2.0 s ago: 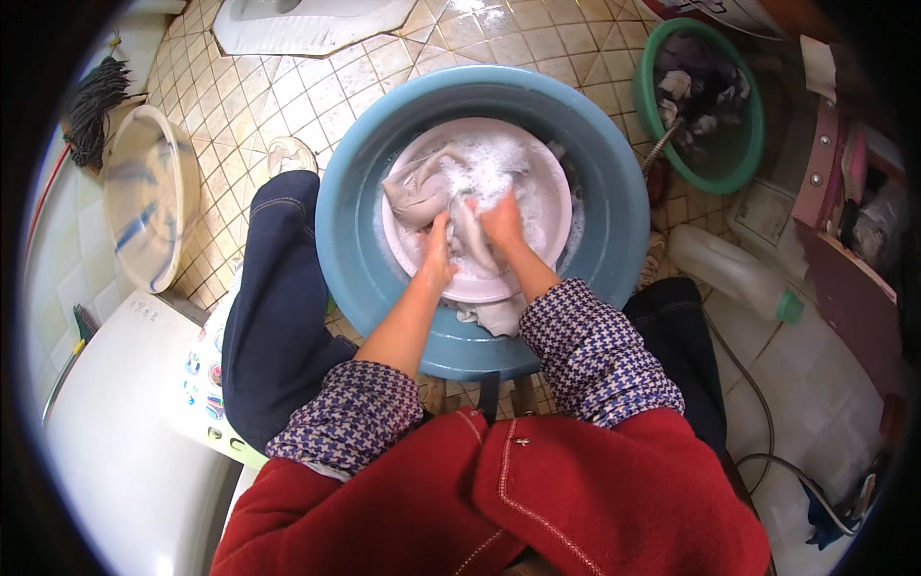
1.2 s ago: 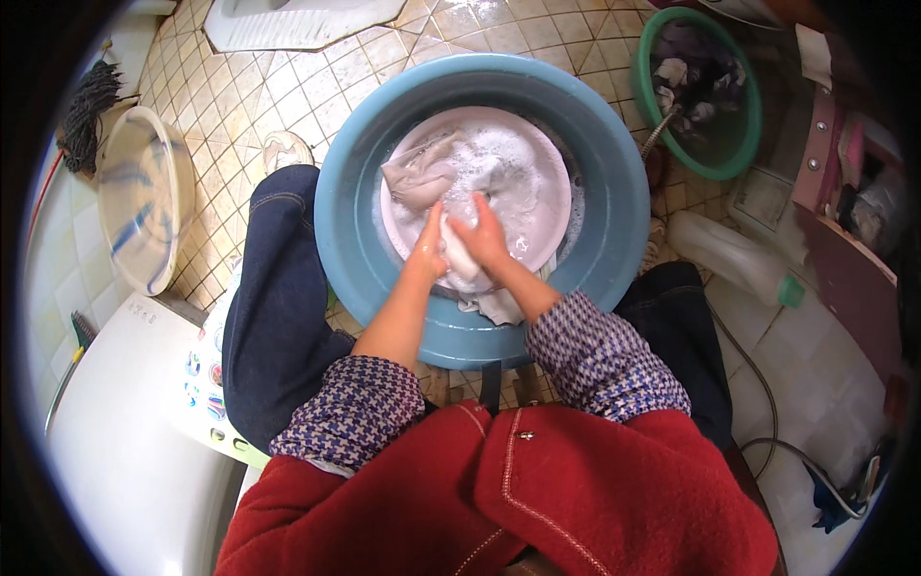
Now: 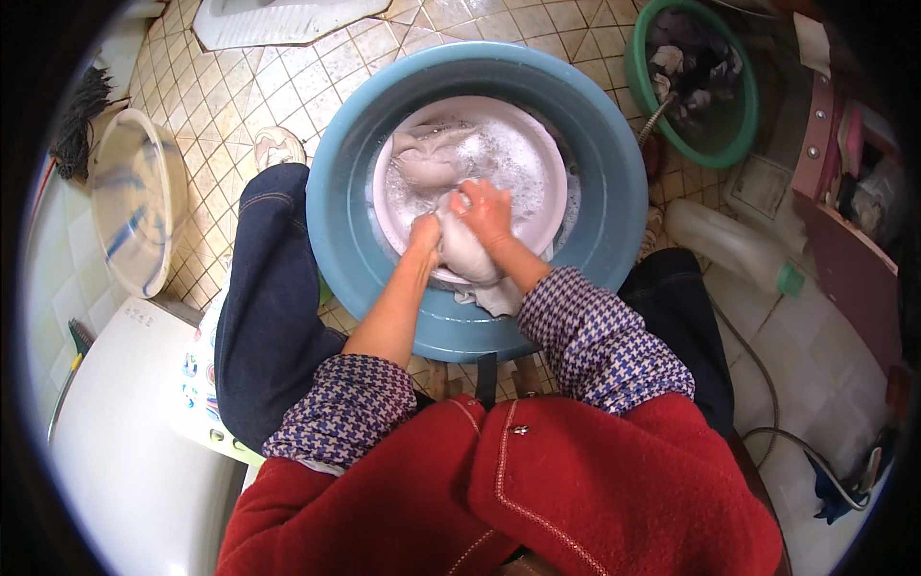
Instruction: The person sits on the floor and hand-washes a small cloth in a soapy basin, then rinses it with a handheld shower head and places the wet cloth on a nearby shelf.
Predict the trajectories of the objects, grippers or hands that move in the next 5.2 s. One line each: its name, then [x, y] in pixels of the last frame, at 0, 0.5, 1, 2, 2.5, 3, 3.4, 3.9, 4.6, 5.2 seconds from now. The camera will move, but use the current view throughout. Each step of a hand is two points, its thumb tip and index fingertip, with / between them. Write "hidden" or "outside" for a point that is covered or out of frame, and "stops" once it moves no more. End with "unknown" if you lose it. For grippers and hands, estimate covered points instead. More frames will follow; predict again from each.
small beige cloth: [463, 242] [430, 234] [456, 247] [436, 223] [438, 231] [470, 226] [445, 252] [462, 208] [465, 227] [458, 226]
left hand: [433, 201]/[447, 204] [429, 198]/[451, 199] [440, 196]/[452, 204] [440, 200]/[459, 202] [426, 196]/[448, 196] [432, 192]/[446, 199] [435, 194]/[460, 196] [467, 216]/[429, 198] [442, 194]/[466, 194] [447, 193]/[465, 195]
right hand: [455, 202]/[464, 193] [406, 268]/[403, 238] [455, 201]/[470, 183] [427, 229]/[433, 207] [431, 244]/[438, 219] [485, 189]/[500, 182] [423, 228]/[430, 213] [473, 226]/[484, 180] [472, 199]/[487, 188] [454, 188]/[465, 190]

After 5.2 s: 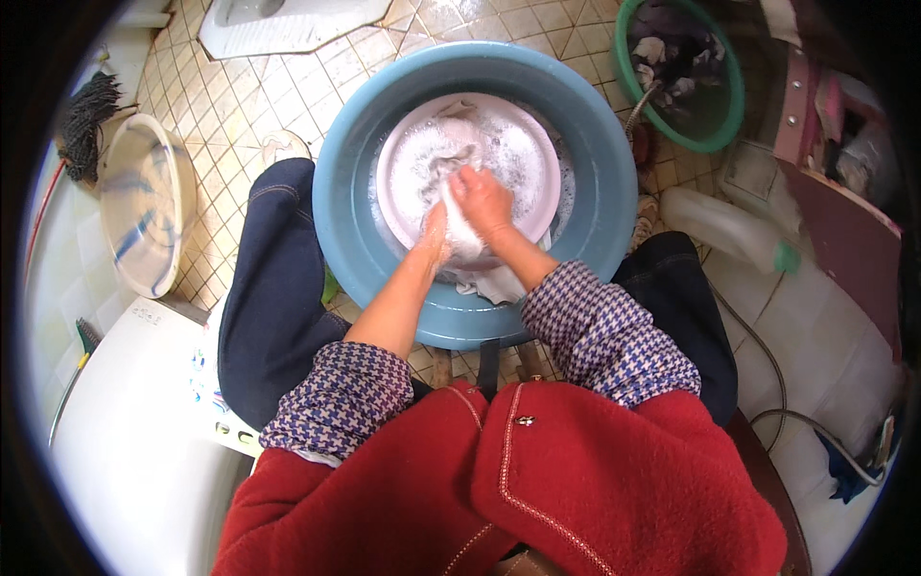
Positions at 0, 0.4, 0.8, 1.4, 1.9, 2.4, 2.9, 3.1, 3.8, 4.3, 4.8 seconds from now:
small beige cloth: [458, 219] [479, 204] [499, 210] [503, 194] [492, 228] [490, 255] [462, 206] [463, 204] [447, 238] [476, 247] [513, 263]
left hand: [446, 188]/[464, 191] [470, 229]/[472, 185] [481, 236]/[471, 217] [473, 264]/[459, 240] [492, 263]/[486, 227] [478, 239]/[478, 227] [409, 180]/[446, 170] [427, 194]/[423, 185] [421, 192]/[455, 202] [449, 215]/[489, 213] [470, 255]/[508, 234]
right hand: [452, 180]/[463, 183] [491, 206]/[502, 190] [533, 212]/[531, 203] [546, 197]/[523, 181] [556, 205]/[516, 197] [507, 225]/[500, 201] [509, 218]/[497, 197] [495, 203]/[491, 191] [449, 255]/[440, 246] [482, 192]/[477, 183] [610, 230]/[537, 180]

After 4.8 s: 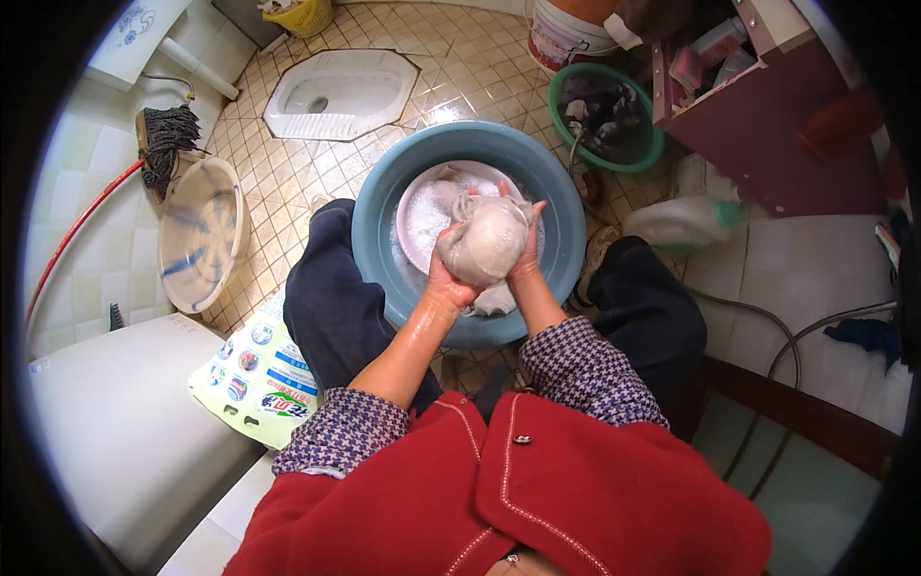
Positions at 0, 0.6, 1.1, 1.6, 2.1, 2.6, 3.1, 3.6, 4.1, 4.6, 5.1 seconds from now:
small beige cloth: [486, 238] [492, 237] [471, 225] [475, 250] [486, 252] [475, 275] [443, 225] [461, 215] [500, 143] hidden hidden
left hand: [454, 224]/[480, 216] [478, 217]/[495, 217] [491, 226]/[478, 215] [480, 236]/[496, 233] [480, 230]/[498, 225] [484, 255]/[471, 257] [439, 213]/[457, 211] [476, 224]/[460, 208] [421, 196]/[448, 185] [454, 218]/[456, 210] [426, 243]/[429, 248]
right hand: [548, 204]/[495, 184] [479, 183]/[485, 191] [478, 188]/[476, 196] [494, 172]/[456, 180] [471, 204]/[467, 199] [438, 224]/[442, 221] [451, 233]/[463, 211] [462, 221]/[451, 226] [522, 178]/[533, 124] unknown

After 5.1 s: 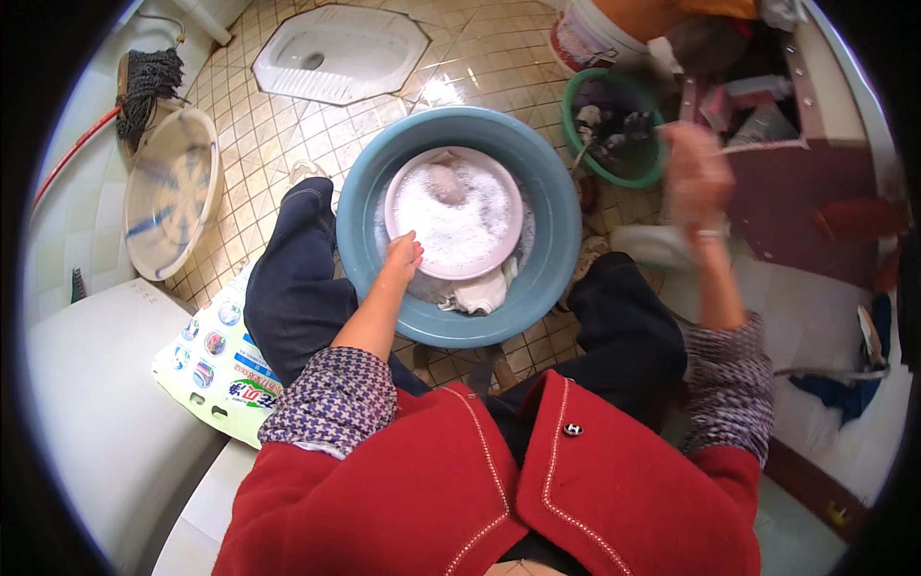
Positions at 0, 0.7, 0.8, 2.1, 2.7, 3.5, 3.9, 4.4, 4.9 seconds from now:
small pinkish-beige cloth: [445, 183] [427, 226] [428, 229] [450, 236] [459, 240] [449, 231] [436, 229] [437, 236] [454, 237]
left hand: [413, 228]/[413, 232] [405, 205]/[432, 212] [407, 206]/[434, 212] [438, 220]/[441, 246] [438, 242]/[445, 248] [421, 230]/[434, 233] [439, 226]/[450, 228] [430, 213]/[449, 215] [428, 229]/[435, 233]
right hand: [685, 158]/[681, 141] [424, 256]/[431, 244] [419, 256]/[428, 247] [452, 216]/[458, 205] [462, 205]/[475, 189] [462, 212]/[474, 198] [422, 242]/[428, 224] [434, 245]/[437, 229] [463, 212]/[470, 201]

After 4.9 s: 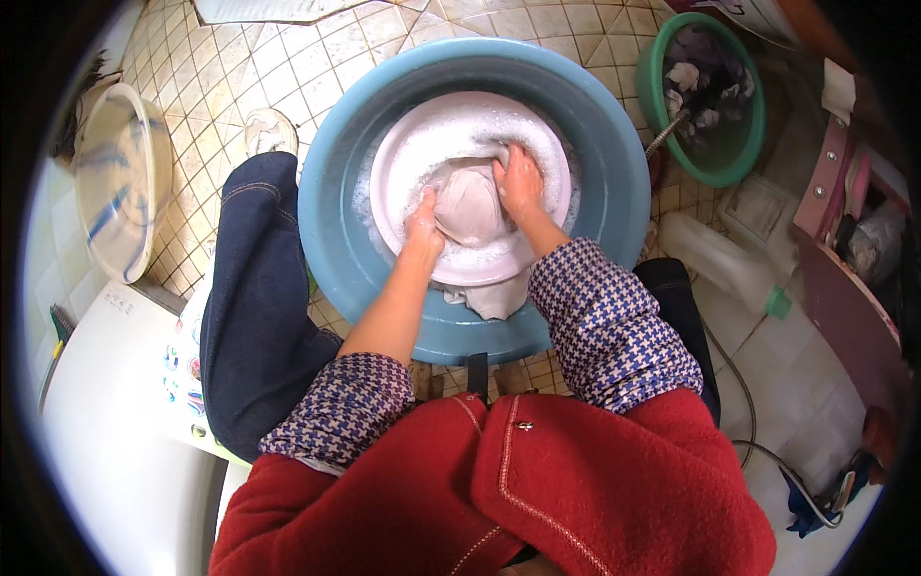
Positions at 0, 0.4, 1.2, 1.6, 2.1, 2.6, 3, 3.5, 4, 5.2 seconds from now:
small pinkish-beige cloth: [469, 202] [438, 213] [436, 215] [445, 214] [465, 209] [458, 206] [473, 193] [468, 217] [451, 223] [455, 189]
left hand: [434, 186]/[444, 186] [437, 181]/[452, 180] [425, 177]/[449, 170] [424, 178]/[447, 177] [448, 192]/[450, 191] [455, 178]/[470, 180] [445, 176]/[453, 171] [420, 174]/[428, 185] [445, 179]/[457, 181] [420, 159]/[420, 164]
right hand: [483, 168]/[494, 153] [413, 239]/[425, 228] [431, 204]/[444, 199] [445, 206]/[466, 175] [475, 173]/[489, 161] [459, 203]/[464, 205] [500, 174]/[499, 178] [476, 179]/[501, 162] [427, 184]/[443, 198] [480, 196]/[486, 143]

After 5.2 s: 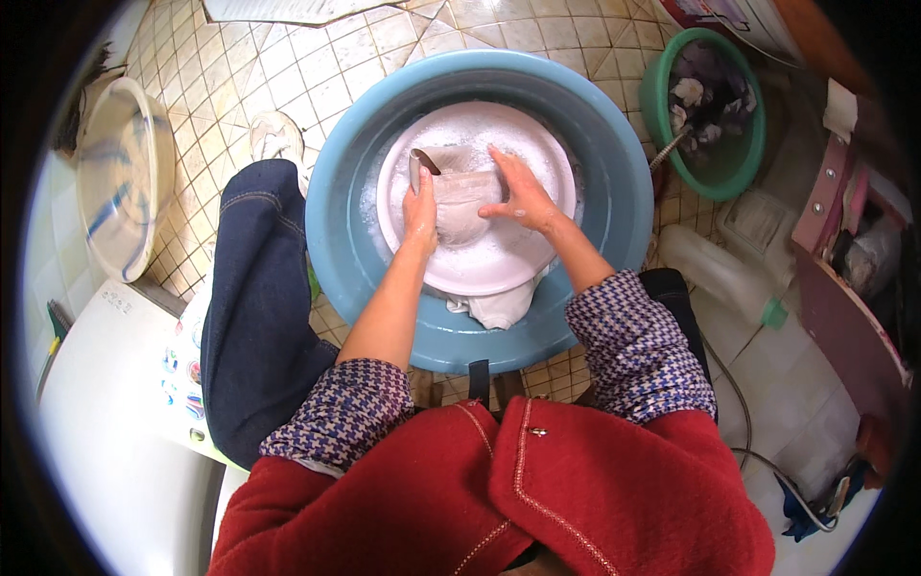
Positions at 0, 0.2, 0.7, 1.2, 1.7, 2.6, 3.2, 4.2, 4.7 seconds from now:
small pinkish-beige cloth: [460, 199] [455, 199] [460, 210] [458, 212] [493, 218] [465, 231] [436, 222] [464, 225] [453, 222]
left hand: [427, 168]/[425, 173] [420, 165]/[417, 190] [438, 176]/[431, 186] [434, 188]/[428, 193] [444, 216]/[441, 199] [445, 183]/[455, 197] [435, 185]/[445, 182] [442, 195]/[454, 204] [440, 198]/[441, 199]
right hand: [486, 206]/[492, 154] [493, 207]/[496, 184] [487, 189]/[488, 185] [474, 193]/[494, 164] [505, 190]/[513, 183] [432, 206]/[440, 211] [423, 237]/[431, 220] [470, 171]/[477, 175] [424, 235]/[426, 228]

